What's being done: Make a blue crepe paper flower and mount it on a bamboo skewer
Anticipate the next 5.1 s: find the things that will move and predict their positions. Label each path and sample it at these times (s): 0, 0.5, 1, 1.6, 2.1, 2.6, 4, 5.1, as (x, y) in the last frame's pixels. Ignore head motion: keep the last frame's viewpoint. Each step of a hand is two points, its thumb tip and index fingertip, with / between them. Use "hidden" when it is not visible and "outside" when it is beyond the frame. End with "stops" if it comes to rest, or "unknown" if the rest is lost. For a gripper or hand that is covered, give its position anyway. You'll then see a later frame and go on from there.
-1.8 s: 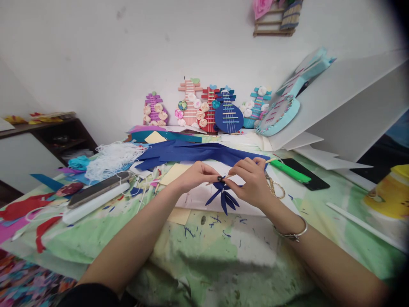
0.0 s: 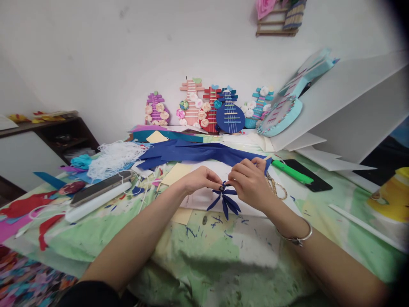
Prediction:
blue paper flower: (224, 196) (224, 181) (224, 179) (225, 179) (229, 179) (232, 186) stops
bamboo skewer: hidden (232, 154) (227, 147) (227, 146) (233, 145) (238, 151) (247, 158) (244, 169)
left hand: (224, 191)/(223, 189) (224, 179)/(222, 176) (225, 177)/(225, 174) (226, 177)/(224, 173) (229, 181)/(224, 176) (229, 181)/(219, 175) (229, 185)/(224, 179) (225, 190)/(225, 184)
right hand: (230, 176)/(232, 182) (230, 175)/(231, 169) (231, 178)/(227, 178) (232, 176)/(228, 178) (235, 170)/(230, 166) (233, 176)/(227, 170) (231, 185)/(227, 177) (233, 178)/(231, 171)

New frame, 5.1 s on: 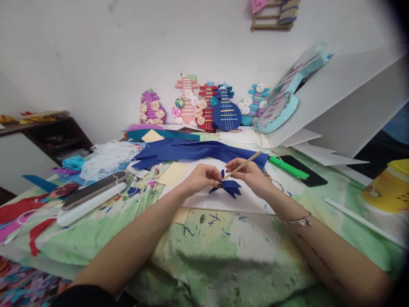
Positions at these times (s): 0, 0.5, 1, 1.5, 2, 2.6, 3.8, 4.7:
bamboo skewer: (241, 166) (243, 188) (248, 199) (253, 213) (259, 195) (254, 183) (243, 156) (242, 156)
left hand: (222, 187)/(222, 182) (222, 188)/(224, 185) (224, 184)/(224, 182) (227, 185)/(227, 187) (226, 185)/(226, 184) (225, 187)/(225, 184) (226, 180)/(224, 179) (224, 181)/(226, 176)
right hand: (230, 175)/(227, 168) (227, 184)/(226, 182) (231, 178)/(232, 177) (229, 177)/(231, 175) (227, 179)/(225, 173) (226, 178)/(226, 176) (227, 172)/(230, 171) (229, 169)/(229, 167)

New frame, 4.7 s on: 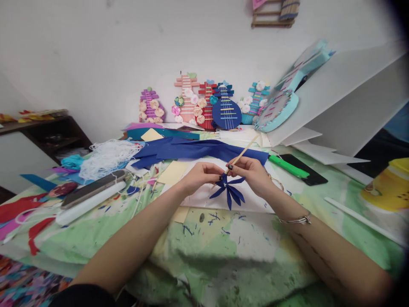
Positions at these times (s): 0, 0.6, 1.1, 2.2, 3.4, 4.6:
blue paper flower: (228, 188) (229, 190) (229, 188) (229, 188) (220, 182) (218, 185)
bamboo skewer: (242, 154) (239, 163) (237, 163) (235, 164) (246, 162) (248, 188)
left hand: (223, 180)/(226, 175) (226, 183)/(228, 175) (218, 175)/(230, 168) (221, 175)/(230, 166) (223, 168)/(221, 166) (223, 176)/(223, 171)
right hand: (228, 168)/(228, 166) (229, 166)/(232, 168) (230, 166)/(233, 167) (230, 167)/(232, 165) (236, 163)/(237, 163) (246, 189)/(234, 180)

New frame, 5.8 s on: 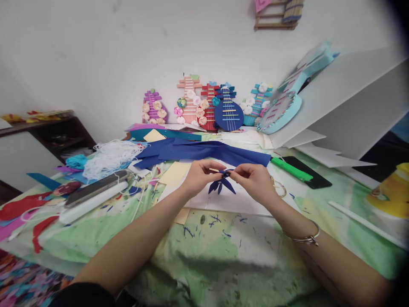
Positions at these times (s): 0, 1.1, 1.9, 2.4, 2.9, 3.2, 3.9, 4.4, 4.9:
blue paper flower: (221, 180) (223, 175) (224, 178) (223, 178) (224, 180) (223, 181) (224, 176) (226, 181) (228, 186)
bamboo skewer: hidden hidden hidden hidden hidden hidden (230, 143) (237, 147) (241, 150)
left hand: (226, 176)/(225, 170) (222, 176)/(228, 175) (218, 177)/(223, 182) (216, 175)/(219, 179) (217, 178)/(219, 181) (216, 178)/(218, 181) (222, 170)/(221, 169) (225, 174)/(223, 173) (228, 176)/(225, 175)
right hand: (229, 172)/(234, 180) (229, 175)/(235, 178) (227, 178)/(232, 184) (233, 172)/(234, 181) (233, 173)/(232, 179) (234, 171)/(230, 176) (234, 165)/(230, 169) (228, 174)/(228, 174) (228, 177)/(229, 178)

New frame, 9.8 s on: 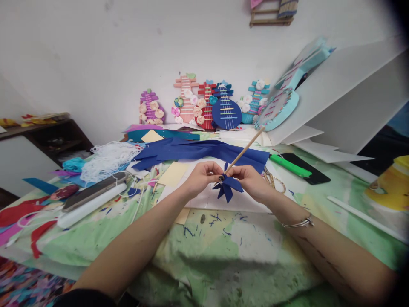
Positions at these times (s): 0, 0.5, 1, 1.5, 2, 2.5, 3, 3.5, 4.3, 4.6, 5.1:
bamboo skewer: (242, 153) (242, 146) (249, 160) stops
right hand: (225, 182)/(225, 182) (234, 165)/(228, 164) (231, 172)/(231, 169) stops

